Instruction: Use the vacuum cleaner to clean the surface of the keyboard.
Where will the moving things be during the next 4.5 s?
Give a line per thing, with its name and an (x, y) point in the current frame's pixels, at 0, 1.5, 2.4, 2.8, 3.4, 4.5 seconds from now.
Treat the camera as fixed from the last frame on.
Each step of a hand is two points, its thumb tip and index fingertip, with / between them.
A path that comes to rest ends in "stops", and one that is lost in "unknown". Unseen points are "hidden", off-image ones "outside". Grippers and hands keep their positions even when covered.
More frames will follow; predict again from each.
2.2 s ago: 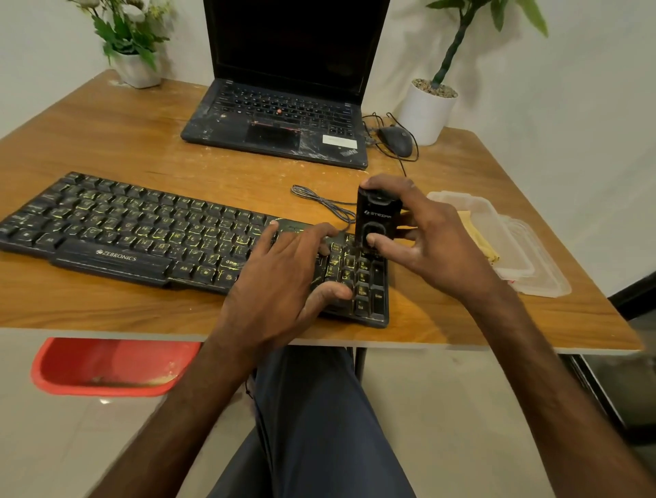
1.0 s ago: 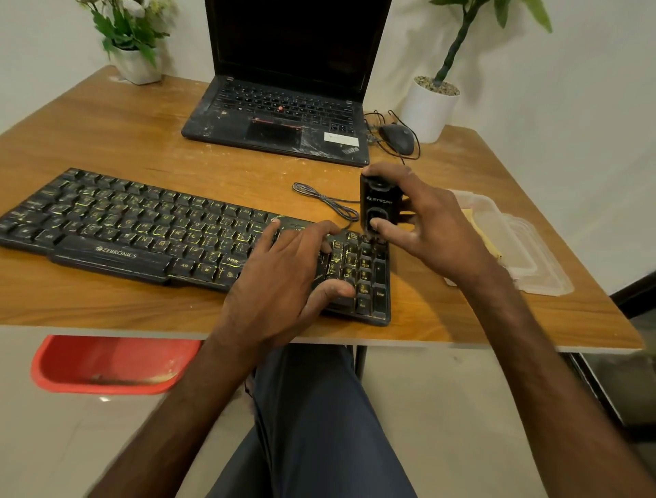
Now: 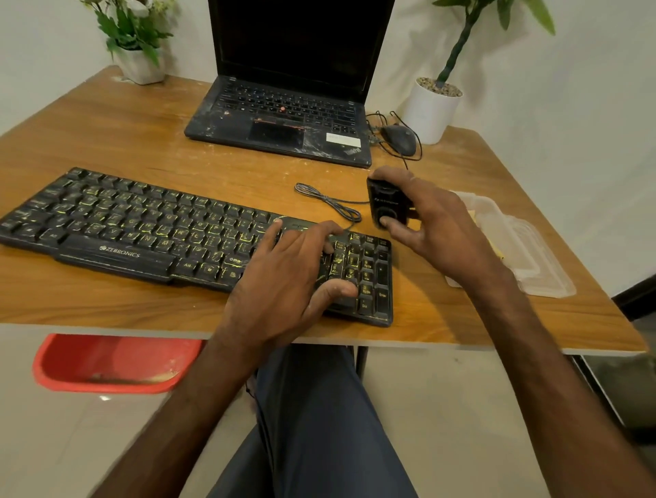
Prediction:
small black handheld keyboard cleaner: (388, 203) (386, 226) (376, 217) (382, 288) (396, 243) (327, 269)
left hand: (357, 272)/(338, 230) (359, 272)/(337, 231) (355, 268)/(337, 226) (355, 268)/(337, 226) (351, 267)/(337, 227) (301, 250)/(311, 208)
right hand: (382, 222)/(378, 168) (378, 249)/(377, 189) (371, 234)/(366, 178) (377, 311)/(372, 244) (381, 268)/(398, 204) (324, 288)/(307, 220)

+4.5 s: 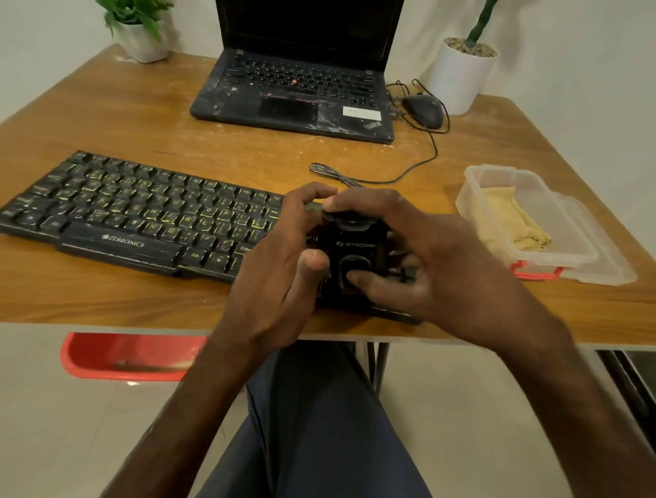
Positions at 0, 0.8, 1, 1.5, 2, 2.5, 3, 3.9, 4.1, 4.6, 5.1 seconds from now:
small black handheld keyboard cleaner: (354, 257) (348, 257) (373, 268) (390, 250) (375, 246) (366, 260) (394, 249) (385, 247) (403, 213) (402, 236) (403, 212)
left hand: (324, 236)/(332, 188) (328, 241)/(334, 184) (330, 245)/(345, 192) (348, 252)/(343, 182) (341, 250)/(341, 183) (345, 247)/(343, 181) (351, 251)/(347, 184) (351, 254)/(350, 187) (352, 250)/(350, 185) (360, 256)/(354, 190) (366, 256)/(352, 189)
right hand: (349, 279)/(329, 200) (348, 282)/(313, 202) (372, 290)/(325, 216) (384, 275)/(366, 195) (366, 274)/(353, 192) (365, 283)/(349, 203) (384, 272)/(380, 197) (381, 267)/(371, 195) (390, 239)/(389, 168) (393, 261)/(393, 188) (395, 234)/(393, 165)

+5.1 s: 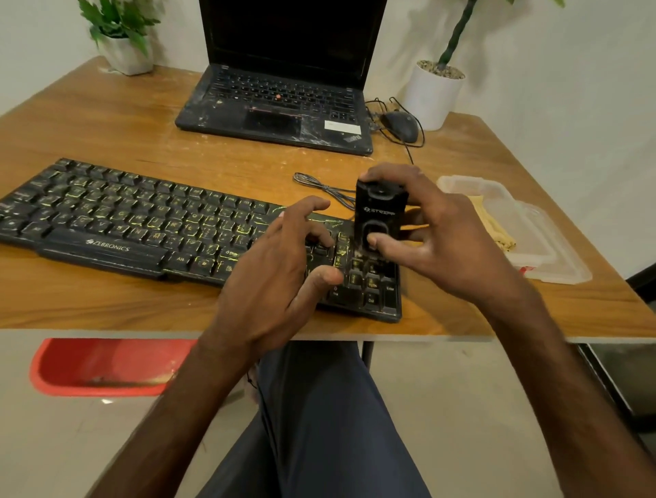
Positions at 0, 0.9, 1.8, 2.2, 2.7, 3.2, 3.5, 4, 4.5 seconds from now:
small black handheld keyboard cleaner: (378, 218) (368, 200) (365, 213) (361, 209) (356, 234) (350, 253) (361, 234) (366, 270) (387, 259)
left hand: (342, 256)/(331, 197) (342, 261)/(337, 202) (329, 253)/(318, 182) (331, 251)/(310, 178) (324, 243)/(305, 171) (323, 243)/(293, 171) (321, 244)/(301, 169) (327, 248)/(303, 174) (328, 249)/(302, 174)
right hand: (372, 239)/(368, 175) (362, 216)/(357, 157) (358, 234)/(357, 170) (352, 231)/(357, 165) (350, 254)/(345, 187) (348, 277)/(339, 208) (355, 258)/(355, 188) (363, 290)/(352, 221) (381, 280)/(374, 211)

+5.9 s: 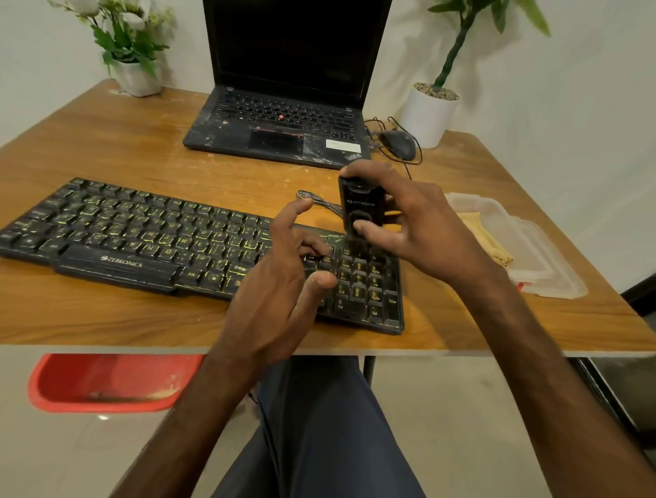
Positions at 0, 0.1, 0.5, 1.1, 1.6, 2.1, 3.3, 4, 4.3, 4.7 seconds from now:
small black handheld keyboard cleaner: (363, 207) (352, 224) (358, 219) (357, 231) (374, 240) (386, 273) (323, 210) (308, 189) (308, 191) (294, 197)
left hand: (333, 264)/(318, 197) (334, 266)/(316, 197) (333, 269)/(316, 199) (331, 276)/(316, 207) (329, 277)/(313, 206) (329, 280)/(312, 207) (273, 256)/(265, 201) (238, 239)/(244, 205) (245, 239)/(248, 206) (248, 236)/(250, 205)
right hand: (356, 225)/(348, 167) (349, 240)/(337, 182) (352, 237)/(336, 183) (351, 249)/(345, 192) (366, 262)/(366, 203) (377, 297)/(377, 236) (317, 229)/(315, 172) (300, 205)/(301, 148) (301, 206)/(297, 146) (289, 212)/(282, 152)

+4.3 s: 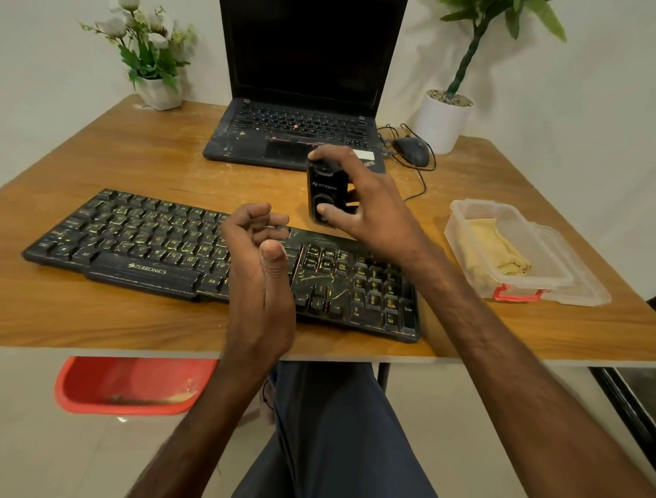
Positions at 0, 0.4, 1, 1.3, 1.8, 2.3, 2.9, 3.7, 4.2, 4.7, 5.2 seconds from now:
small black handheld keyboard cleaner: (327, 191) (313, 197) (332, 201) (342, 208) (327, 204) (365, 215) (368, 205) (347, 275) (358, 250) (362, 235) (350, 266)
left hand: (273, 234)/(272, 205) (276, 231)/(274, 205) (279, 232)/(277, 207) (274, 234)/(275, 206) (275, 231)/(275, 205) (272, 234)/(272, 205) (319, 272)/(295, 221) (314, 313)/(292, 249) (311, 312)/(294, 252) (310, 315)/(304, 277) (308, 314)/(300, 282)
right hand: (320, 205)/(316, 148) (309, 211)/(302, 154) (324, 217)/(323, 158) (337, 227)/(334, 168) (321, 220)/(317, 161) (359, 232)/(353, 175) (357, 221)/(370, 162) (344, 296)/(334, 232) (349, 272)/(353, 206) (349, 256)/(363, 192) (346, 285)/(336, 222)

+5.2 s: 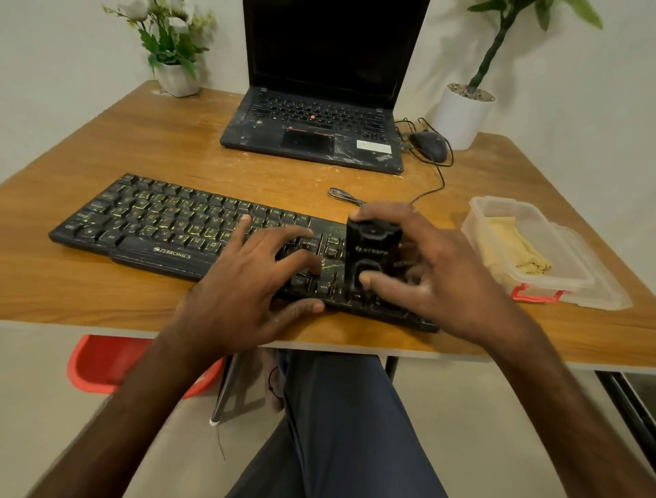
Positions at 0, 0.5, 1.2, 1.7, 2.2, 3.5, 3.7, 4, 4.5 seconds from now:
small black handheld keyboard cleaner: (371, 256) (383, 238) (352, 254) (334, 273) (334, 264) (358, 230) (344, 261) (358, 270) (382, 242)
left hand: (325, 303)/(317, 271) (323, 301)/(317, 270) (324, 301)/(315, 266) (322, 302)/(315, 254) (322, 303)/(314, 249) (322, 301)/(314, 257) (323, 300)/(312, 254) (322, 299)/(314, 259) (325, 299)/(314, 263)
right hand: (366, 276)/(360, 211) (372, 260)/(367, 196) (347, 273)/(337, 209) (328, 295)/(319, 226) (332, 282)/(320, 221) (349, 252)/(346, 189) (341, 283)/(331, 217) (353, 296)/(346, 227) (372, 266)/(377, 197)

